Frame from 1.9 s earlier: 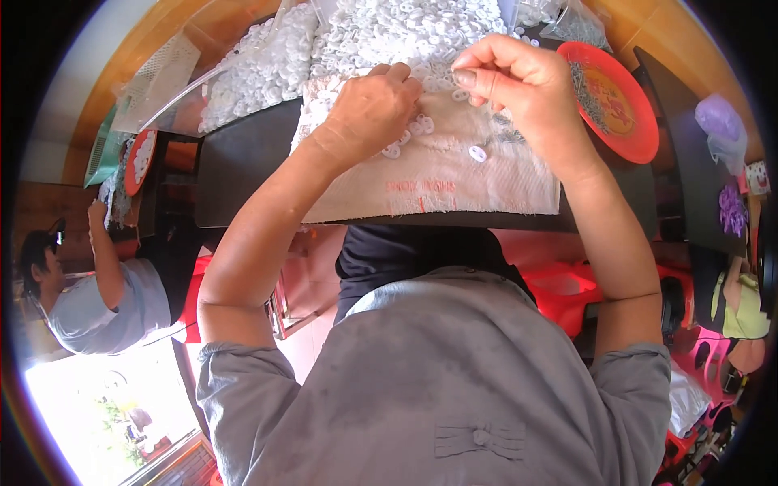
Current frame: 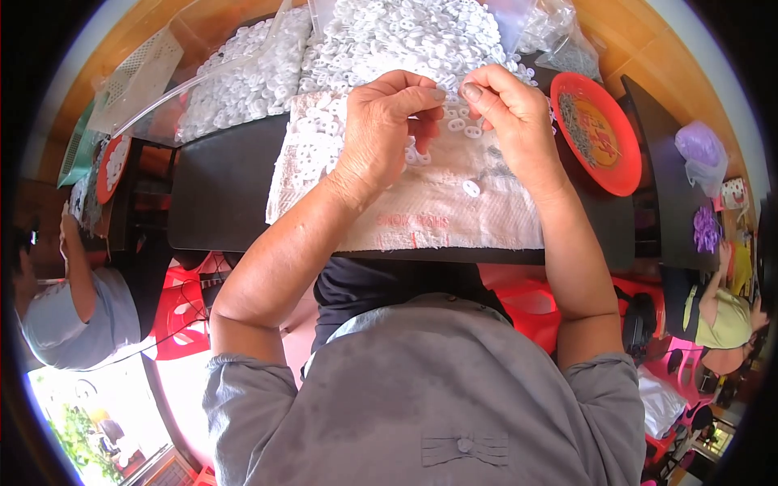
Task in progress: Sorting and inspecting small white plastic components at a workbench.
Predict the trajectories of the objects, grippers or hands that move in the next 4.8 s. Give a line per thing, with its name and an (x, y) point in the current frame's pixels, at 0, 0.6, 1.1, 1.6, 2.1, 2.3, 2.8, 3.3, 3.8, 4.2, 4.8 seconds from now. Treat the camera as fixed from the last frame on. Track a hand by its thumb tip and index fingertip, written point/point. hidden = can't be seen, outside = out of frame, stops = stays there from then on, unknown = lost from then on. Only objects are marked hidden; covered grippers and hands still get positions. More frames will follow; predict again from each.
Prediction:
white oval plastic piece: hidden hidden (455, 109) (456, 98) (457, 84) (487, 79) (474, 85) stops
left hand: (435, 90)/(436, 97) (426, 89)/(430, 94) (417, 84)/(422, 87) (426, 65)/(447, 76) (437, 65)/(441, 67) (457, 81)/(458, 84) (465, 81)/(467, 87) (464, 80)/(468, 88) (468, 85)/(469, 91) stops
right hand: (467, 90)/(463, 93) (459, 133)/(457, 131) (456, 112)/(458, 105) (436, 129)/(430, 121) (460, 97)/(460, 94) (491, 78)/(488, 72) (486, 86)/(478, 79) (492, 84)/(476, 73) (492, 87)/(480, 76) (495, 89)/(482, 78) (496, 89)/(485, 81)

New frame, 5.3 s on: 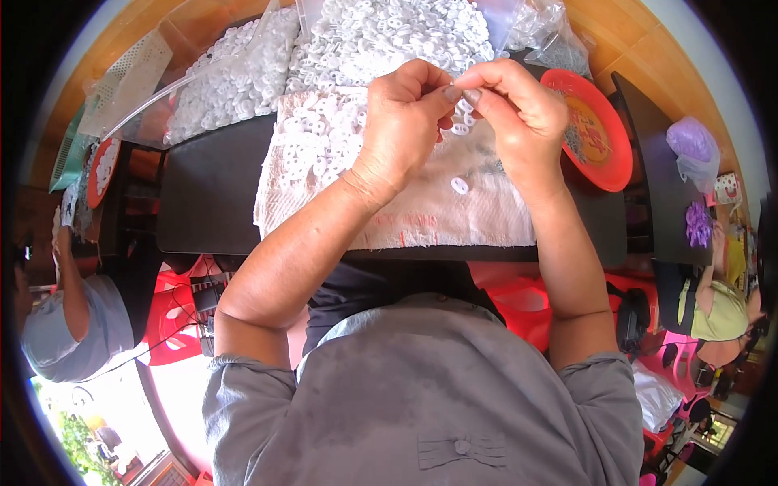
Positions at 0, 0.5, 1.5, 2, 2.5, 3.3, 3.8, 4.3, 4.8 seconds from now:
white oval plastic piece: (459, 185) (459, 185) (459, 185) (459, 185) (459, 185) (453, 187) (483, 193) (471, 72) (465, 76)
left hand: (456, 89)/(455, 92) (446, 81)/(450, 90) (444, 84)/(444, 90) (447, 86)/(447, 96) (438, 79)/(439, 90) (433, 80)/(438, 85) (448, 82)/(449, 91) (434, 75)/(436, 83) (441, 79)/(440, 88)
right hand: (479, 89)/(465, 80) (469, 79)/(462, 70) (466, 76)/(463, 77) (466, 86)/(465, 88) (452, 84)/(451, 96) (460, 184)/(467, 179) (490, 188)/(492, 182) (472, 66)/(468, 74) (468, 74)/(462, 76)

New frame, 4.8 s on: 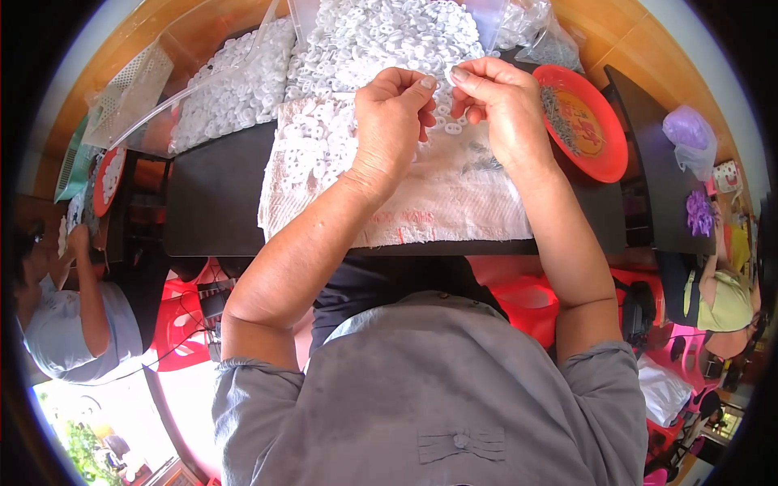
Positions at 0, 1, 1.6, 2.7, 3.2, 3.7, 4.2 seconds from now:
left hand: (430, 80)/(430, 89) (433, 82)/(432, 91) (430, 83)/(430, 92) (448, 90)/(447, 96) stops

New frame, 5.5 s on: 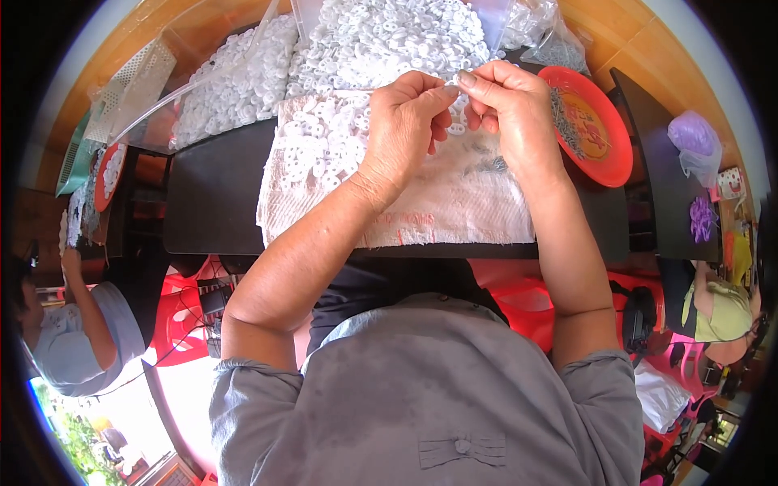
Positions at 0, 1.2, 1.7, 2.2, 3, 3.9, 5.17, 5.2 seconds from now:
white oval plastic piece: (456, 80) (467, 85) (470, 90) (453, 95) (456, 87) (453, 87) (463, 70) (462, 70)
left hand: (449, 89)/(451, 99) (443, 139)/(435, 131) (438, 139)/(438, 134) (450, 117)/(449, 91) (444, 85)/(444, 92) (445, 87)/(444, 98) (436, 75)/(438, 86) (437, 75)/(438, 86)
right hand: (461, 78)/(468, 92) (469, 82)/(470, 89) (473, 89)/(465, 88) (463, 99)/(458, 105) (464, 83)/(461, 89) (462, 85)/(461, 85) (473, 75)/(466, 54) (474, 74)/(466, 54)

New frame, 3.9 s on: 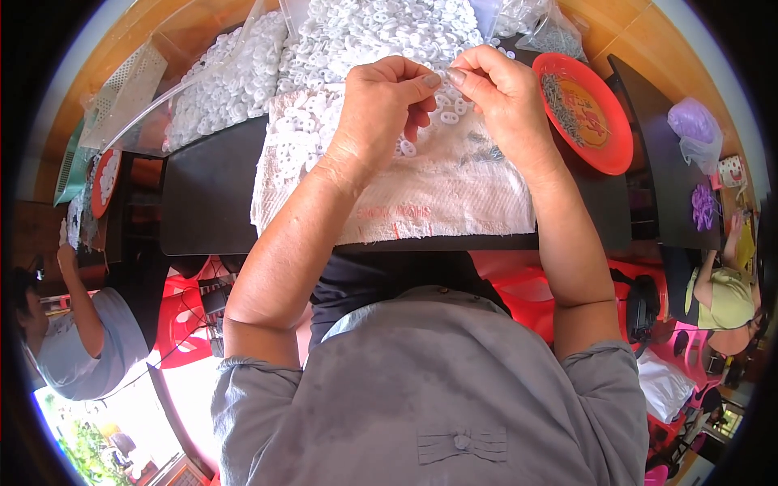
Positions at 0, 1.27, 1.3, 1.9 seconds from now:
white oval plastic piece: (446, 77) (456, 59) (455, 58) (443, 63)
left hand: (438, 77)/(437, 87) (428, 64)/(430, 76) (428, 64)/(431, 76) unknown
right hand: (455, 74)/(455, 74) (466, 63)/(458, 43) (467, 62)/(458, 42) (458, 61)/(449, 49)

